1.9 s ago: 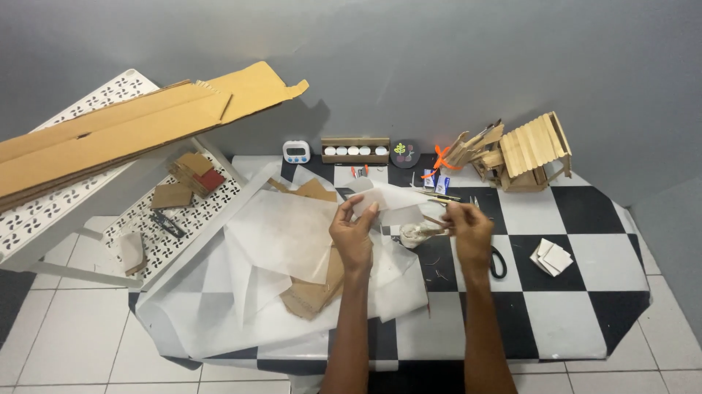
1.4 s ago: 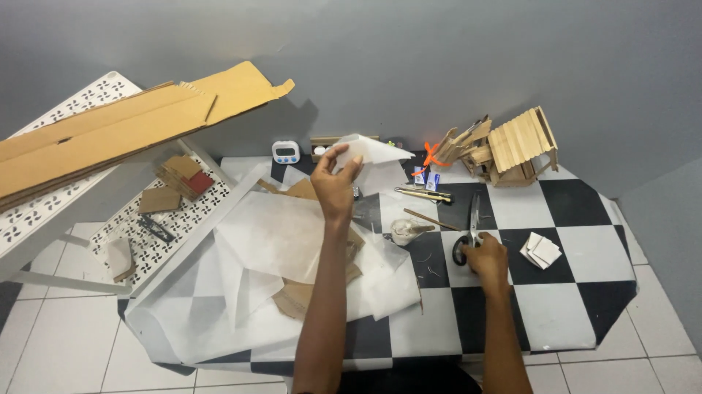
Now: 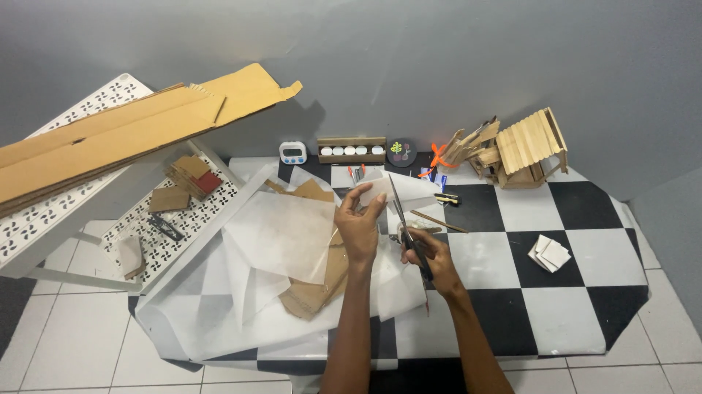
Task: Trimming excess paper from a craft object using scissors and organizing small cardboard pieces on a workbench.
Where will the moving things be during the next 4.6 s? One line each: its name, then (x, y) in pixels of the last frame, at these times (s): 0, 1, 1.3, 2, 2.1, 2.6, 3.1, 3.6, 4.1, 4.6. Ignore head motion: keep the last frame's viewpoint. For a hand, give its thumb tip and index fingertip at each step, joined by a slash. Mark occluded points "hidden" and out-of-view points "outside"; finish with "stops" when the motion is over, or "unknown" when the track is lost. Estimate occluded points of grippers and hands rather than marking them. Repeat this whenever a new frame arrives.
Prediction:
black-handled scissors: (408, 235) (407, 235) (407, 235) (405, 235) (404, 236) (433, 239) (434, 221) (438, 221) (431, 220) (430, 220)
small translucent white paper piece: (376, 195) (376, 195) (377, 195) (376, 195) (375, 195) (358, 178) (363, 172) (368, 177) (372, 181) (372, 181)
white paper offcut: (415, 190) (415, 189) (415, 188) (414, 189) (413, 189) (374, 194) (382, 196) (383, 205) (404, 211) (393, 213)
left hand: (384, 196)/(370, 183) (386, 198)/(372, 186) (385, 198)/(371, 186) (384, 200)/(370, 187) (383, 200)/(369, 187) (363, 184)/(361, 158) (364, 181)/(371, 157) (371, 185)/(377, 161) (378, 194)/(385, 171) (376, 191)/(383, 168)
right hand: (403, 252)/(400, 230) (404, 251)/(400, 231) (403, 254)/(401, 232) (400, 256)/(401, 236) (400, 257)/(400, 238) (444, 265)/(428, 245) (443, 242)/(431, 224) (444, 242)/(430, 223) (435, 241)/(425, 218) (435, 241)/(425, 217)

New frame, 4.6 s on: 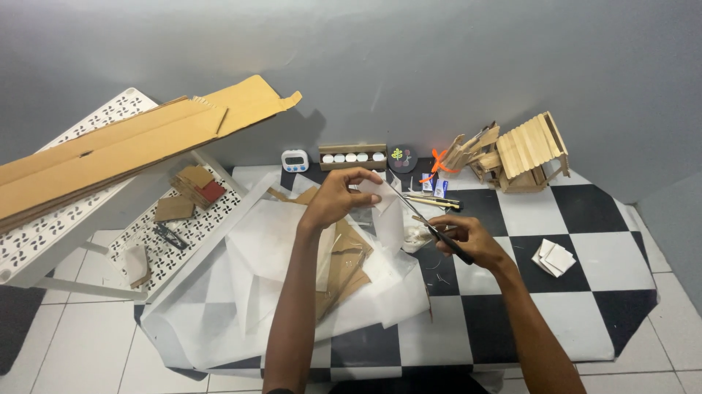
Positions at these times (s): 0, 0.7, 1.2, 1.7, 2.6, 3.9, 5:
black-handled scissors: (430, 227) (433, 228) (475, 228) (478, 256) stops
small translucent white paper piece: (372, 189) (372, 190) (382, 222) (393, 242) (391, 245) (421, 247) (433, 253)
white paper offcut: (387, 222) (408, 288) stops
small brown cardboard rectangle: hidden hidden (381, 222) (391, 241) (388, 245) (383, 240) (407, 159)
small plastic cup of white glue: (415, 238) (415, 238) (415, 238) (415, 238) (415, 238) (412, 233) (411, 193)
flat wooden glue spreader stick: (431, 237) (431, 237) (431, 237) (431, 237) (431, 237) (431, 237) (433, 199)
left hand: (376, 199)/(382, 176) (375, 201)/(378, 182) (387, 229)/(380, 214) (395, 246)/(378, 234) (396, 249)/(375, 240) (396, 255)/(375, 237) (396, 166)/(399, 156)
right hand: (436, 247)/(426, 224) (435, 248)/(428, 221) (480, 245)/(486, 232) (416, 251)/(417, 240) (402, 253)/(401, 249) (407, 244)/(421, 229) (409, 207)/(419, 183)

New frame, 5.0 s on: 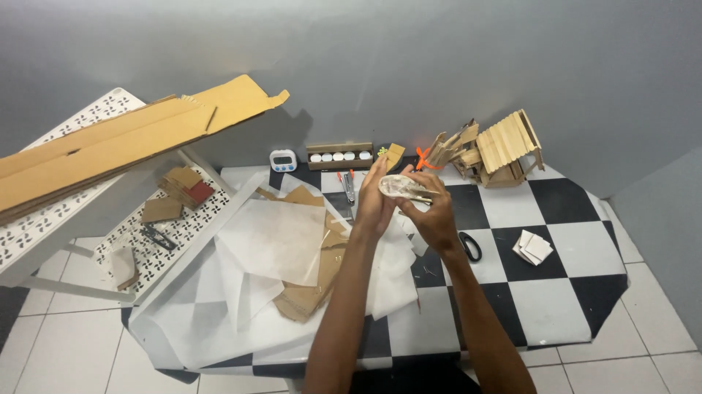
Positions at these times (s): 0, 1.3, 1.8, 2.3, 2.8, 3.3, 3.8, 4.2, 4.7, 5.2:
small brown cardboard rectangle: (393, 155) (373, 193) (376, 190) (379, 190) (380, 190) (386, 198) (423, 204) (426, 204) (384, 154) (397, 139)
small plastic cup of white glue: (397, 187) (376, 223) (379, 222) (381, 224) (382, 224) (384, 229) (429, 227) (447, 231) (428, 221) (428, 221)
flat wooden glue spreader stick: (418, 192) (395, 233) (396, 233) (398, 234) (393, 241) (407, 235) (446, 223) (458, 220) (463, 217) (468, 191)
left hand: (383, 161)/(386, 153) (363, 207)/(365, 193) (367, 206)/(369, 189) (370, 207)/(375, 189) (370, 206)/(374, 189) (374, 209)/(379, 196) (414, 209)/(415, 203) (435, 219)/(422, 199) (380, 160)/(377, 150) (408, 141)/(394, 133)
right hand: (395, 199)/(405, 177) (398, 236)/(396, 233) (397, 235)/(394, 234) (401, 237)/(398, 235) (393, 244)/(390, 243) (415, 234)/(411, 238) (461, 226)/(458, 228) (473, 227)/(473, 229) (481, 225)/(477, 229) (482, 201)/(478, 200)

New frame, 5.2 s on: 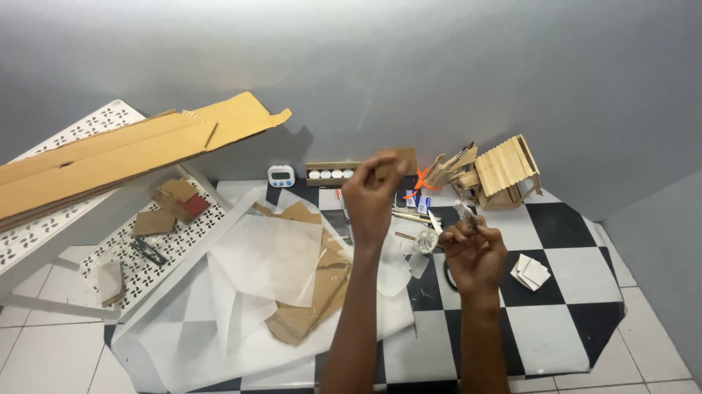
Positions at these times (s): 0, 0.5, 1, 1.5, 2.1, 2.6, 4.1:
small brown cardboard rectangle: (397, 162) (376, 233) (374, 232) stops
flat wooden glue spreader stick: (466, 214) (456, 242) (433, 235) (415, 237) stops
left hand: (408, 165)/(394, 155) (389, 234)/(373, 228) (388, 235)/(374, 226) (385, 236)/(370, 226) (383, 239)/(370, 227) (384, 242)/(370, 234) (373, 238)/(364, 226)
right hand: (480, 225)/(477, 223) (456, 250)/(453, 249) (448, 244)/(442, 240) (434, 249)/(432, 238) (426, 246)/(428, 238) (427, 246)/(428, 240) (429, 251)/(430, 245)

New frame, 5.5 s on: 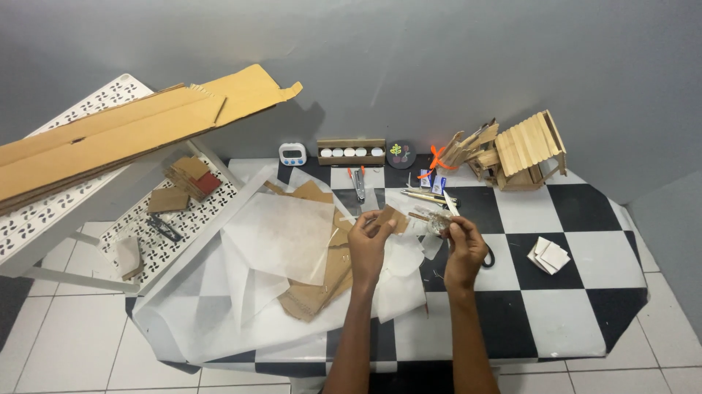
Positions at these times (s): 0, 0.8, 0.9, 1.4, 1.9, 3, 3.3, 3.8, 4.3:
small brown cardboard rectangle: (392, 220) (402, 230) (401, 230) (400, 228) (384, 221) (383, 225) (387, 225) (387, 221) (383, 219)
flat wooden glue spreader stick: (434, 216) (437, 215) (441, 214) (439, 214) (453, 216) (435, 224) (434, 227) (432, 221) (434, 215)
left hand: (394, 221)/(385, 213) (408, 227)/(408, 234) (405, 229)/(404, 236) (406, 223)/(402, 236) (384, 222)/(379, 216) (384, 228)/(378, 222) (386, 228)/(378, 227) (390, 222)/(378, 224) (387, 221)/(378, 225)
right hand: (453, 224)/(453, 218) (454, 218)/(451, 212) (458, 217)/(455, 212) (458, 218)/(454, 212) (466, 220)/(464, 214) (459, 228)/(456, 223) (451, 230)/(447, 225) (449, 227)/(446, 221) (446, 216)/(443, 212)

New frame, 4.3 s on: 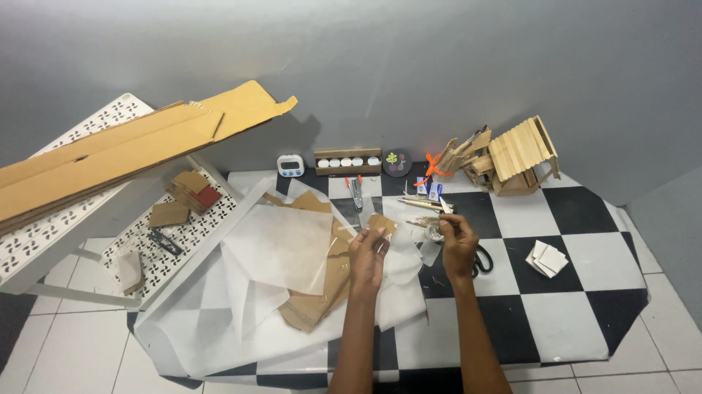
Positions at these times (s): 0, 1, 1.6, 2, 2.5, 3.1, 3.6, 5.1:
small translucent white paper piece: (430, 252) (430, 252) (430, 252) (430, 252) (430, 251) (432, 247) (414, 236) (411, 236)
small brown cardboard rectangle: (381, 227) (374, 224) (378, 227) (380, 227) (392, 228) (391, 228) (403, 233) (404, 238)
flat wooden glue spreader stick: (430, 221) (423, 222) (448, 220) (443, 223) (456, 228) stops
left hand: (384, 228)/(375, 232) (377, 225)/(368, 230) (380, 228)/(372, 230) (379, 231)/(376, 229) (389, 230)/(390, 228) (387, 232)/(389, 228) (402, 237)/(403, 232) (409, 233)/(398, 227)
right hand: (442, 222)/(439, 218) (439, 224)/(435, 219) (462, 221)/(459, 216) (448, 223)/(447, 217) (428, 252)/(442, 257) (429, 252)/(447, 238) (413, 239)/(427, 229) (409, 243)/(422, 224)

